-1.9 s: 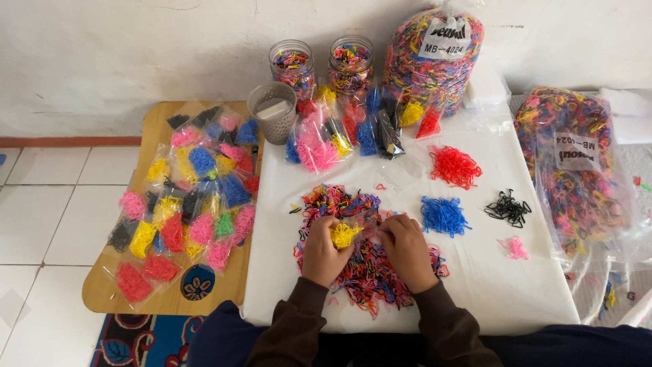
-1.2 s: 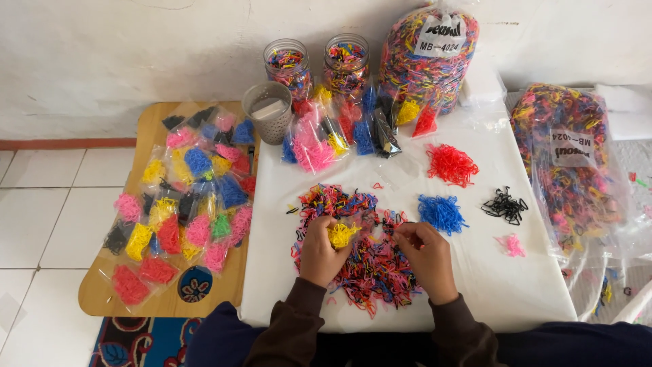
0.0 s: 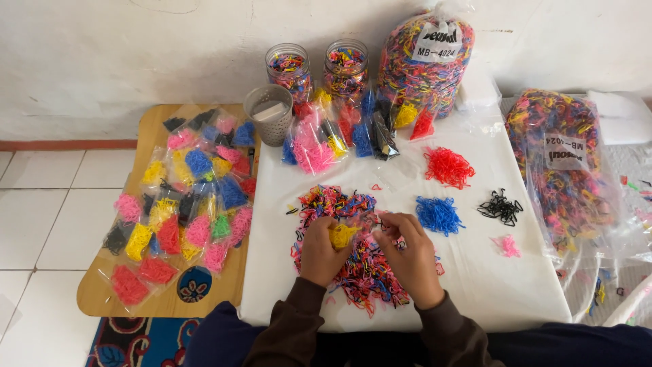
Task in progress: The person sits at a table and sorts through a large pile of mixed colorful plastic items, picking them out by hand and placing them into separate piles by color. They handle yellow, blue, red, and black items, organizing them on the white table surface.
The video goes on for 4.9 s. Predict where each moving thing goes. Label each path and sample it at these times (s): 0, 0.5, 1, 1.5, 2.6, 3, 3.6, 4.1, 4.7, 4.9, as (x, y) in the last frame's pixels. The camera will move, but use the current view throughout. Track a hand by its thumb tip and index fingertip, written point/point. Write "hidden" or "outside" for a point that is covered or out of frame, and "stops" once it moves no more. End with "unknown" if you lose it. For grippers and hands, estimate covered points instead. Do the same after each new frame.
small clear bag of yellow rubber bands: (344, 236) (366, 233) (363, 274) (392, 241) (362, 192) (349, 148) stops
left hand: (351, 239)/(335, 225) (366, 255)/(345, 216) (305, 230)/(328, 217) (369, 227)/(363, 210) (356, 195)/(352, 194) (342, 154)/(336, 146) (352, 193)/(352, 182) (344, 250)/(329, 229) (364, 236)/(361, 225) (358, 231)/(354, 221)
right hand: (374, 231)/(379, 216) (382, 232)/(381, 232) (377, 259)/(373, 265) (410, 236)/(405, 238) (410, 238)/(410, 232) (414, 240)/(409, 236) (413, 239)/(406, 241) (411, 241)/(405, 243) (404, 245)/(400, 245) (404, 245)/(400, 244)

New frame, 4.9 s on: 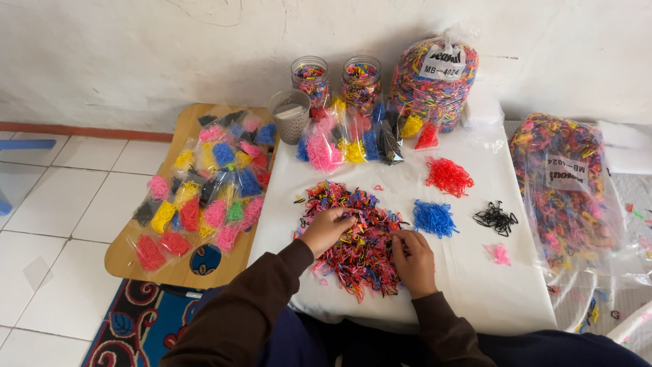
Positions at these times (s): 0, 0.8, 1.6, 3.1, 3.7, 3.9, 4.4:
left hand: (354, 218)/(352, 211) (356, 255)/(364, 234) (354, 242)/(358, 231) (358, 225)/(356, 228) (355, 229)/(355, 228) stops

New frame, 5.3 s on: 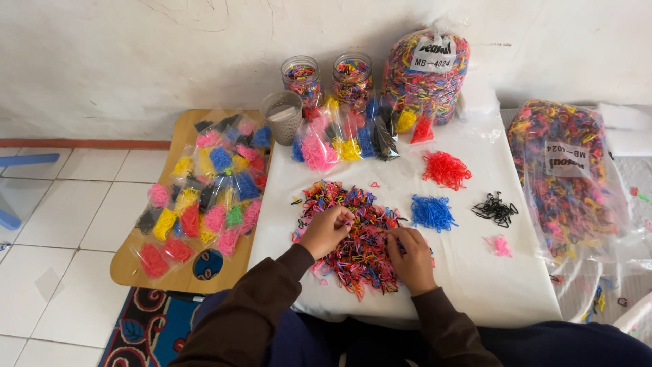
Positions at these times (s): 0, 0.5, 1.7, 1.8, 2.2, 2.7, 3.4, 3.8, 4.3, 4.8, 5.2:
small bunch of red rubber bands: hidden hidden (331, 220) (333, 224) (335, 219) (363, 227) (366, 230) (453, 174) hidden hidden hidden
left hand: (348, 226)/(352, 219) (350, 227)/(353, 220) (323, 222)/(327, 216) (331, 229)/(330, 223) (334, 218)/(335, 214) (360, 231)/(362, 228) (363, 229)/(366, 225) (341, 230)/(341, 228) (346, 241)/(347, 239) (336, 261)/(332, 259) (339, 272)/(344, 258)
right hand: (391, 235)/(386, 234) (391, 235)/(387, 234) (391, 234)/(387, 233) (391, 235)/(386, 233) (390, 235)/(386, 233) (372, 236)/(373, 220) (364, 230)/(363, 226) (458, 170)/(456, 166) (466, 215)/(467, 211) (488, 219)/(489, 217) (488, 220)/(489, 215)

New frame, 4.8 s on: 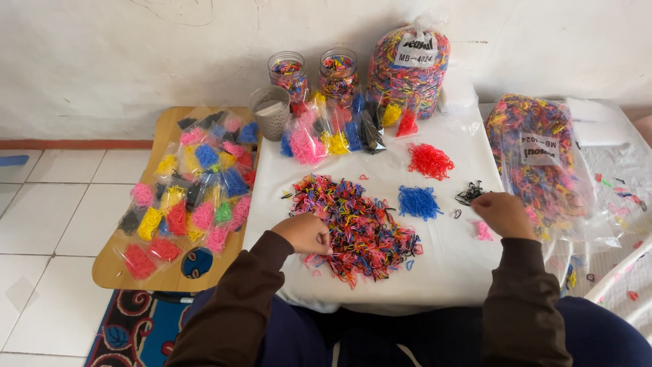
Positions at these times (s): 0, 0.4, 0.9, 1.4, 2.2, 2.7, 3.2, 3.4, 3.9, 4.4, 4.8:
pile of mixed-color rubber bands: (349, 227) (349, 227) (349, 227) (345, 226) (336, 228) stops
left hand: (329, 252)/(325, 250) (333, 262)/(337, 249) (328, 255)/(328, 243) (341, 259)/(335, 247) (345, 244)/(352, 226) (341, 223)/(341, 217) (338, 210)/(338, 206) (341, 208)/(341, 207) (336, 202)/(342, 197) (333, 211)/(339, 194) (339, 208)/(343, 202)
right hand: (472, 207)/(472, 205) (471, 208)/(472, 203) (451, 229)/(451, 223) (378, 231)/(370, 222) (369, 229)/(361, 215) stops

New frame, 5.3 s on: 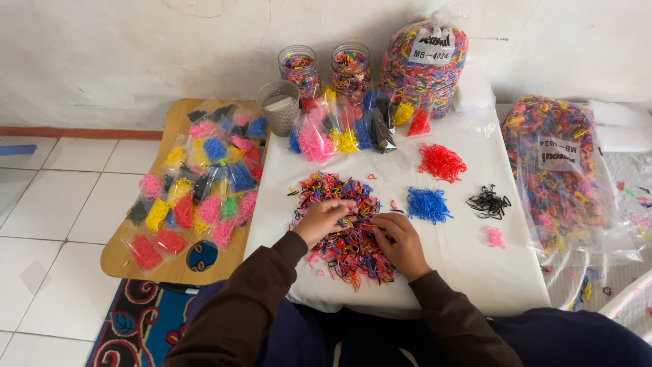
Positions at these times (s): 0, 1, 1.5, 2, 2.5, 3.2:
red rubber band: hidden hidden hidden (372, 223) (377, 217) (448, 173)
left hand: (347, 208)/(355, 203) (355, 208)/(366, 201) (358, 206)/(368, 213) (369, 229)/(370, 216) (358, 214)/(359, 209) (352, 212)/(355, 205)
right hand: (373, 228)/(371, 221) (381, 224)/(378, 219) (371, 228)/(370, 220) (372, 227)/(374, 224) (385, 219)/(385, 216) (451, 173)/(450, 173)

